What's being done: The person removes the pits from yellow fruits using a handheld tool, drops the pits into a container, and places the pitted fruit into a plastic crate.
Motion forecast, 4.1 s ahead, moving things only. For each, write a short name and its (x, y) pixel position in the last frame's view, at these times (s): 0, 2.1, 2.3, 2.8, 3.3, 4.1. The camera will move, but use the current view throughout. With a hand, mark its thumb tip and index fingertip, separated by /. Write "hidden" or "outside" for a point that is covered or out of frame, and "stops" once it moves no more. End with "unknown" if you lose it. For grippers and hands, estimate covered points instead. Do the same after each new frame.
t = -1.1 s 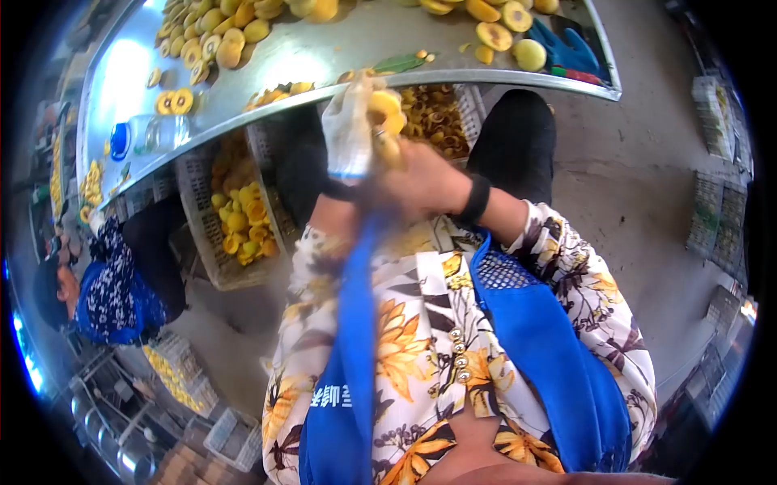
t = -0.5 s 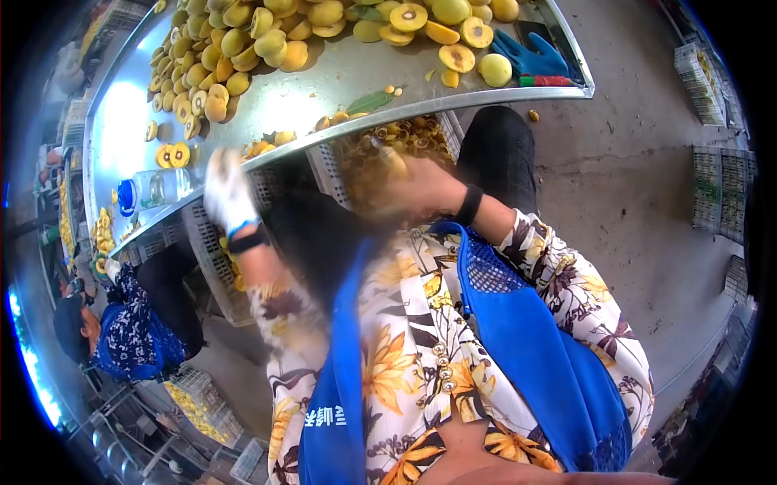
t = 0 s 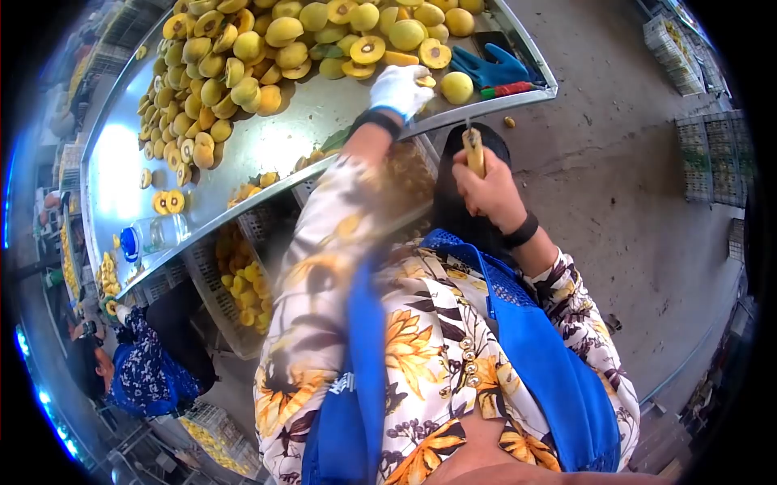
wooden-handled pitting tool: (474, 148) (339, 207) (375, 187) (499, 150) (450, 128) (447, 116)
yellow peach half: (425, 80) (226, 255) hidden hidden hidden hidden
left hand: (433, 90)/(424, 76) (218, 248)/(216, 244) (232, 186)/(219, 186) (451, 83)/(440, 38) (463, 18)/outside (408, 39)/(413, 26)
right hand: (456, 166)/(459, 160) (346, 231)/(348, 234) (380, 210)/(385, 206) (487, 167)/(484, 159) (440, 139)/(438, 134) (438, 125)/(435, 124)

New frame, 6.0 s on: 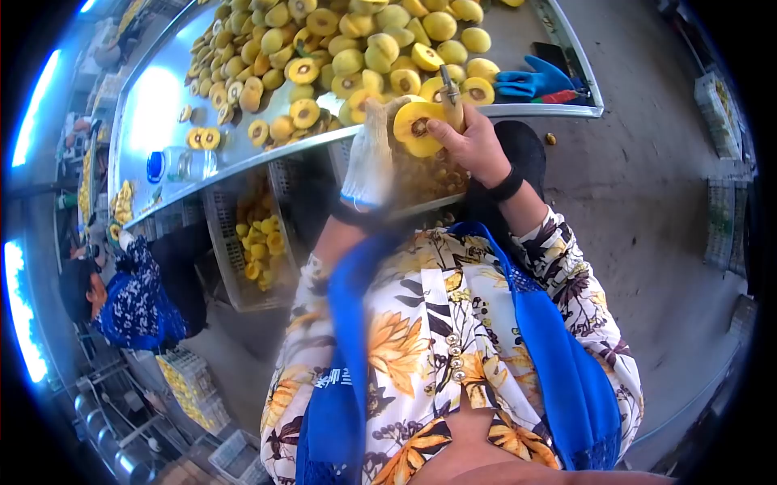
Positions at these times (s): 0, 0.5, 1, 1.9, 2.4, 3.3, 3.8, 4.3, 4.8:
wooden-handled pitting tool: (452, 104) (398, 175) (394, 189) (387, 193) (406, 177) (390, 155) (378, 161) (386, 183) (382, 196)
yellow peach half: (420, 127) (368, 161) (384, 170) (388, 167) (328, 164) hidden hidden hidden hidden
yellow peach half: (257, 132) (257, 132) (257, 132) (257, 132) (257, 132) (301, 138) (354, 170) (359, 173) (359, 184)
left hand: (372, 102)/(417, 103) (343, 146)/(360, 138) (358, 146)/(374, 148) (368, 142)/(384, 146) (294, 168)/(316, 152) (313, 145)/(298, 110) (331, 160)/(357, 151) (324, 163)/(351, 154) (331, 147)/(368, 158)
right hand: (426, 127)/(435, 101) (392, 189)/(407, 176) (394, 204)/(406, 195) (384, 214)/(384, 212) (401, 196)/(403, 194) (379, 171)/(383, 154) (369, 174)/(382, 152) (384, 200)/(397, 187) (386, 211)/(390, 199)

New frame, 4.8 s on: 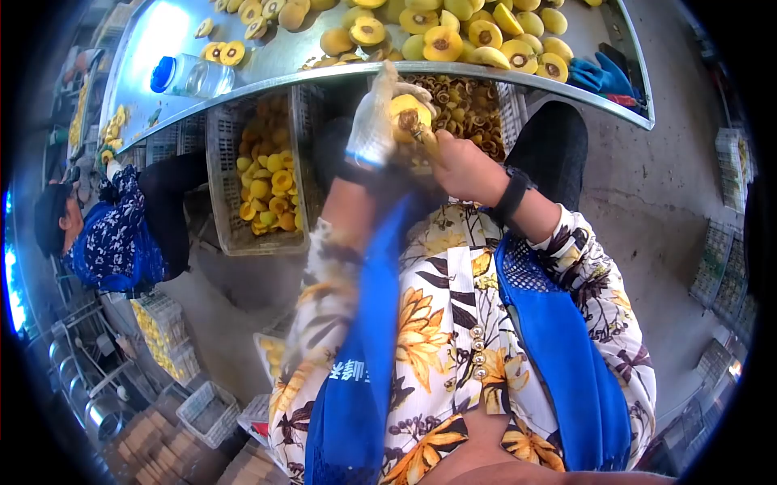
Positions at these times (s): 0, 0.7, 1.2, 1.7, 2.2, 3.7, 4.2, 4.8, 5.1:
wooden-handled pitting tool: (427, 141) (413, 138) (411, 145) (445, 139) (460, 149) (449, 130) (444, 140) (434, 141) (434, 137)
yellow peach half: (336, 41) (336, 41) (336, 41) (336, 41) (314, 36) (426, 110) (423, 118) (431, 113) (433, 109)
left hand: (380, 66)/(420, 92) (392, 75)/(403, 83) (390, 79)/(407, 90) (275, 92)/(259, 88) (322, 26)/(319, 26) (379, 79)/(422, 84) (399, 73)/(430, 94) (406, 84)/(421, 91) (411, 82)/(428, 90)
right hand: (429, 159)/(435, 146) (408, 166)/(402, 158) (412, 181)/(404, 172) (441, 162)/(447, 154) (460, 162)/(465, 150) (444, 151)/(462, 141) (442, 159)/(451, 147) (433, 160)/(434, 157) (430, 167)/(434, 168)

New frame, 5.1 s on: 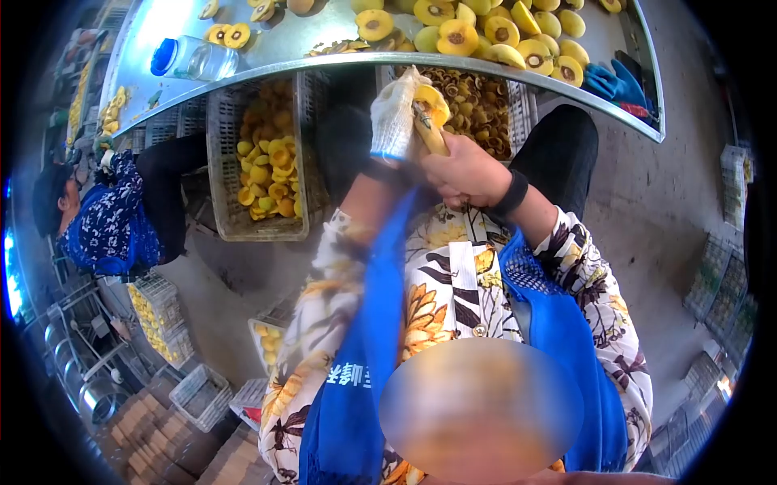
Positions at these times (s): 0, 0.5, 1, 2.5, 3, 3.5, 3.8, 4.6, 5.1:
wooden-handled pitting tool: (430, 133) (417, 130) (449, 129) (441, 121) (441, 123) (436, 133) (430, 140) (424, 147) (420, 144)
yellow peach half: (430, 105) (407, 95) hidden hidden hidden hidden hidden hidden hidden
yellow peach half: (374, 24) (374, 24) (374, 24) (424, 98) (418, 95) (431, 107) (428, 109) (422, 115) (429, 114)
left hand: (409, 76)/(427, 85) (359, 70)/(388, 76) (374, 28)/(344, 7) (385, 68)/(420, 76) (407, 65)/(422, 75) (422, 76)/(430, 85) (417, 73)/(431, 87) (410, 83)/(426, 96) (404, 86)/(423, 96)
right hand: (423, 164)/(427, 164) (423, 159)/(417, 154) (442, 147)/(447, 143) (444, 144)/(454, 132) (431, 146)/(438, 138) (424, 162)/(428, 156) (425, 157)/(427, 150) (423, 169)/(425, 162) (414, 172)/(414, 167)

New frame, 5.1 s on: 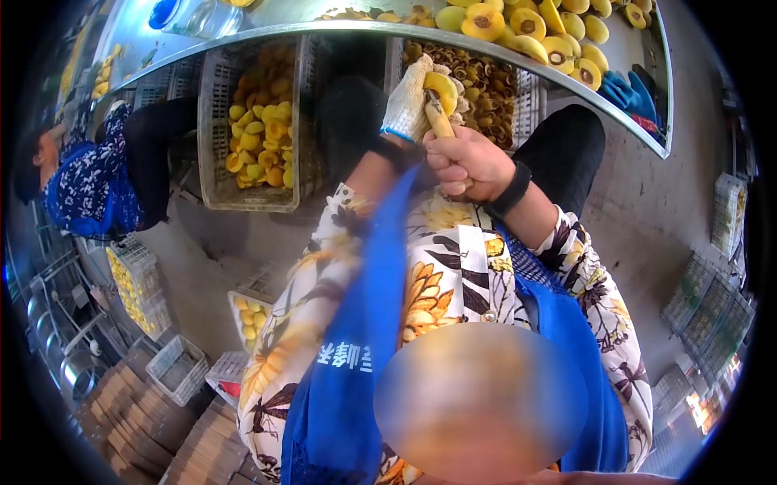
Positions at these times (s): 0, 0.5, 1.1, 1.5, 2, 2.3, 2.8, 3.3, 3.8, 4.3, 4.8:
wooden-handled pitting tool: (438, 119) (453, 116) (548, 86) (503, 50) (465, 85) (456, 100) (449, 102) (472, 106) (485, 100) (467, 67) (512, 45)
yellow peach half: (441, 92) (281, 98) hidden hidden hidden hidden hidden hidden hidden hidden hidden
yellow peach half: (483, 22) (483, 22) (499, 20) (462, 43) (444, 55) (446, 65) (448, 69) hidden hidden hidden hidden
yellow peach half: (452, 18) (452, 18) (452, 18) (452, 18) (452, 18) (452, 18) (452, 18) (452, 18) (453, 13) (424, 26) (473, 53)
left hand: (425, 58)/(444, 72) (256, 77)/(269, 79) (505, 24)/(500, 2) (443, 14)/(462, 19) (411, 16)/(439, 24) (437, 18)/(454, 40) (437, 30)/(450, 47) (298, 39)/(273, 41) (465, 11)/outside outside/(428, 8) (443, 8)/(477, 29)
right hand: (429, 147)/(428, 142) (447, 131)/(454, 123) (521, 91)/(534, 82) (483, 51)/(477, 58) (453, 102)/(472, 98) (448, 118)/(463, 112) (438, 135)/(434, 133) (460, 123)/(468, 118) (473, 116)/(485, 110) (453, 88)/(470, 78) (491, 53)/(493, 42)

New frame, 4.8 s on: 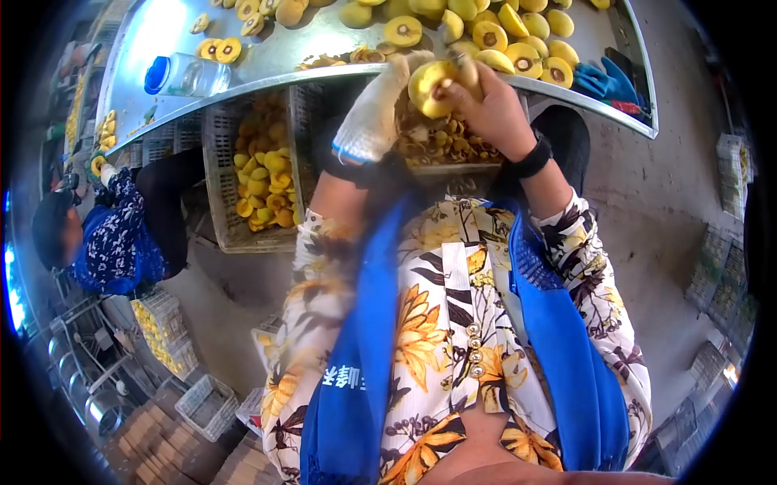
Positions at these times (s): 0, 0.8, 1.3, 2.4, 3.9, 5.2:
wooden-handled pitting tool: (466, 73) (432, 118) (434, 127) (419, 140) (459, 74) (421, 134)
yellow peach half: (433, 89) (411, 97) (413, 101) (419, 115) hidden hidden
yellow peach half: (403, 32) (403, 32) (403, 32) (403, 32) (429, 79) (406, 107)
left hand: (394, 57)/(432, 64) (369, 60)/(411, 73) (394, 61)/(419, 85) (401, 77)/(416, 89) (435, 94)/(433, 64) (373, 77)/(407, 87)
right hand: (446, 87)/(450, 73) (426, 139)/(442, 125) (425, 152)/(429, 149) (414, 173)/(411, 166) (448, 89)/(446, 86) (419, 152)/(432, 144)

